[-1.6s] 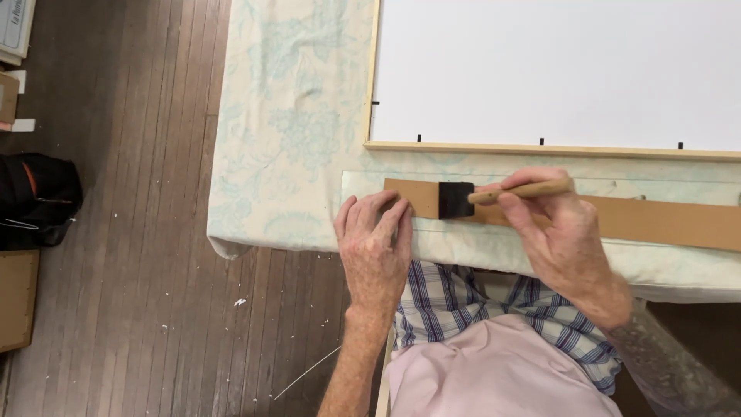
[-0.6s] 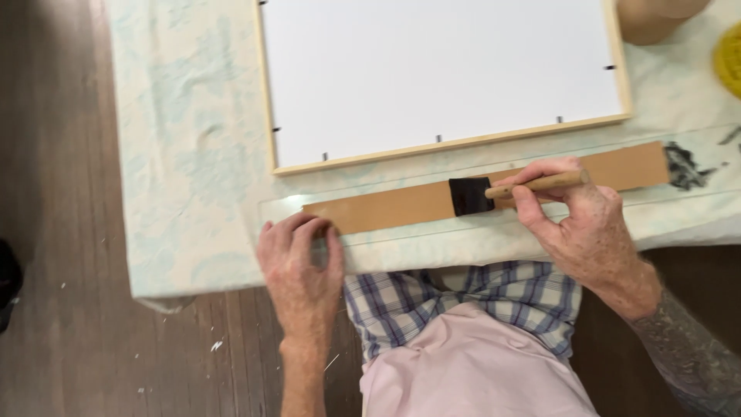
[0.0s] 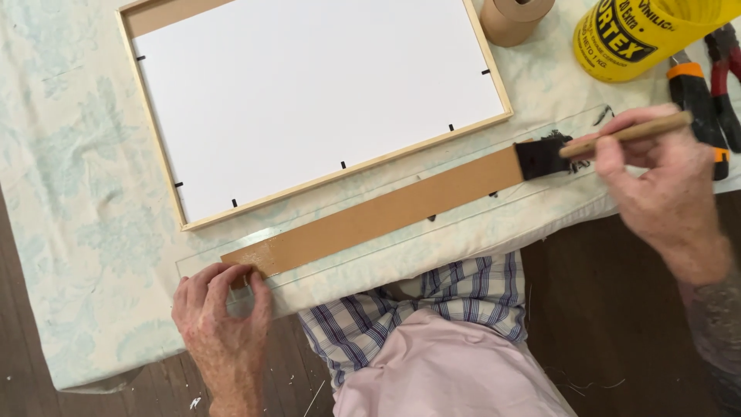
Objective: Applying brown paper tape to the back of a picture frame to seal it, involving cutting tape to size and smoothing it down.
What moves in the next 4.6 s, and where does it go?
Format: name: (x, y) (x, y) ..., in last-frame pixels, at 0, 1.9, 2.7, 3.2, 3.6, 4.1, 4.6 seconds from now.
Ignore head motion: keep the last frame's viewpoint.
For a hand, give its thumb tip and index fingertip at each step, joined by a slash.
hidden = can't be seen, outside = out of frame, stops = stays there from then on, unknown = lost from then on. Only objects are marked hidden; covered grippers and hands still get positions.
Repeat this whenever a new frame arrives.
black foam brush with wooden handle: (593, 145) (416, 173) (169, 276) (251, 248) (181, 264) (150, 281) hidden
brown paper tape strip: (376, 215) (354, 228) (315, 240) (344, 230) (337, 229) (323, 238) (361, 215)
left hand: (256, 275)/(248, 269) (425, 286)/(383, 249) (399, 277)/(336, 242) (404, 273)/(342, 243) (398, 271)/(333, 243) (404, 268)/(363, 263) (378, 246)/(355, 220)
right hand: (598, 140)/(605, 133) (412, 183)/(402, 166) (152, 302)/(168, 270) (247, 259)/(243, 245) (149, 274)/(149, 254) (130, 305)/(143, 282) unknown

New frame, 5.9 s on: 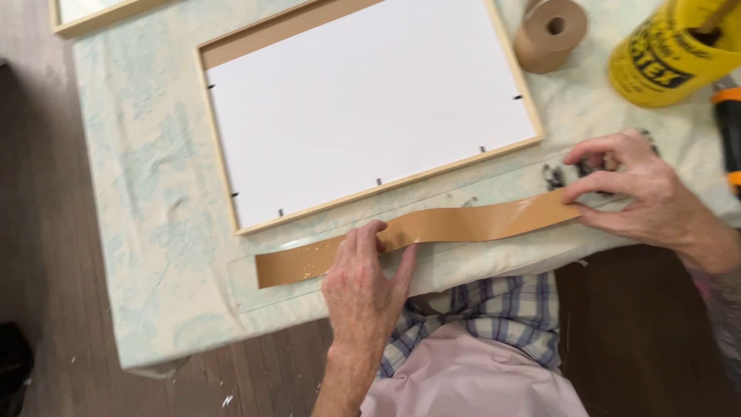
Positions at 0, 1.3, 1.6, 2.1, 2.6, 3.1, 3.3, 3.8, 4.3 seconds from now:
brown paper tape strip: (419, 226) (421, 179) (380, 180) (377, 182) (378, 181) (373, 181) (377, 177) (382, 178) (387, 175)
left hand: (412, 245)/(383, 229) (237, 249)/(210, 199) (234, 230)/(213, 193) (239, 232)/(217, 193) stops
right hand: (576, 205)/(566, 196) (572, 135)/(583, 123) (531, 136)/(545, 138) (523, 140)/(536, 135) (524, 141)/(532, 136) (524, 141)/(531, 139) (524, 142)/(531, 140) (531, 147)/(535, 115) (543, 137)/(552, 111)

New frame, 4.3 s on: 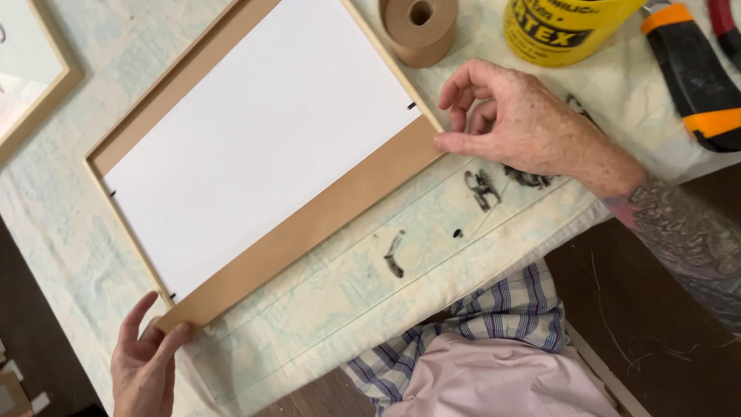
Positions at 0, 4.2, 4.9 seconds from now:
brown paper tape strip: (306, 227) (361, 174) (323, 209)
left hand: (181, 326)/(155, 292) (345, 287)/(271, 248) (456, 215)/(404, 158)
right hand: (442, 145)/(445, 113) (449, 128)/(470, 106) (430, 159)/(447, 142)

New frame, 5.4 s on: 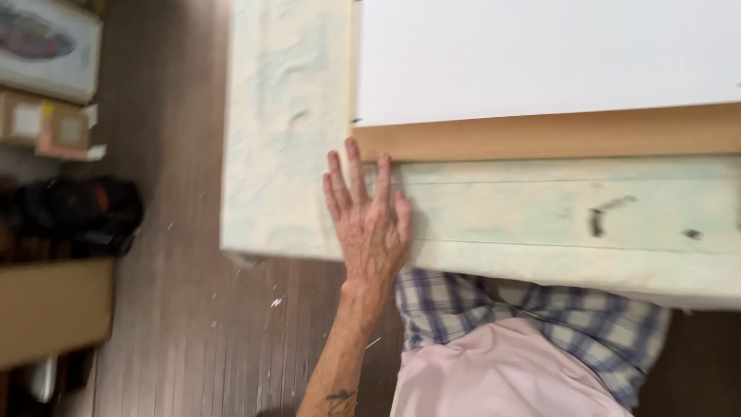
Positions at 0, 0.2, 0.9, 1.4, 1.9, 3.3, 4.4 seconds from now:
brown paper tape strip: (556, 136) (556, 136) (556, 136) (556, 136) (556, 136) (557, 138) (509, 161)
left hand: (399, 194)/(382, 150) (366, 242)/(354, 223) (385, 275)/(387, 270) (399, 287)/(390, 273) (337, 177)/(327, 172) (348, 164)/(346, 153) (355, 169)/(350, 166)

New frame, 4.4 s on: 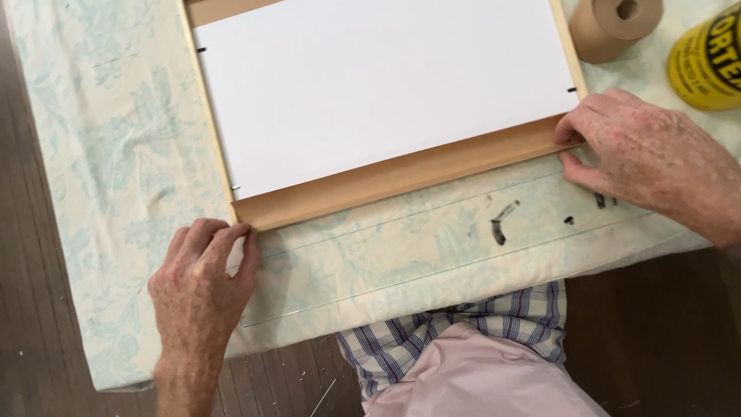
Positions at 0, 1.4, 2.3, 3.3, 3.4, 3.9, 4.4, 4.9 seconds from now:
brown paper tape strip: (408, 174) (434, 157) (407, 177) (438, 155) (429, 157) (402, 168) stops
wooden smoothing block: hidden hidden hidden hidden hidden hidden (484, 69) (383, 168)
left hand: (252, 232)/(245, 231) (242, 234)/(235, 230) (246, 234)/(232, 237) (318, 209)/(295, 203) (306, 213)/(279, 205) (290, 239)/(251, 217) (310, 257)/(259, 223) (303, 263)/(246, 231)
right hand: (568, 158)/(574, 141) (271, 217)/(265, 212) (575, 153)/(580, 138) (356, 204)/(361, 185) (400, 184)/(404, 178) outside/(598, 19) (521, 104)/(462, 63) (400, 175)/(364, 159)

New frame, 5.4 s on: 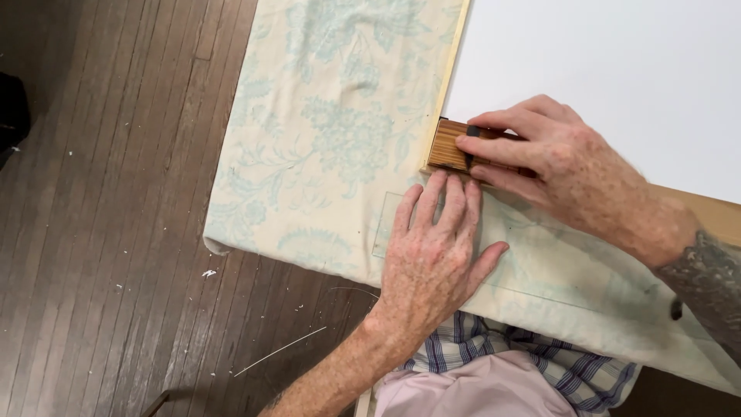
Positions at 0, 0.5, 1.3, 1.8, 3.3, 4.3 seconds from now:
wooden smoothing block: (480, 151) (609, 189) outside (604, 202) outside (483, 173)
left hand: (506, 241)/(472, 182) (508, 249)/(477, 187) (484, 234)/(481, 181) (458, 219)/(446, 187) (480, 229)/(463, 183) (503, 238)/(449, 197)
right hand: (481, 174)/(462, 139) (625, 220)/(590, 177) outside (603, 230)/(590, 194) outside (492, 194)/(473, 156)

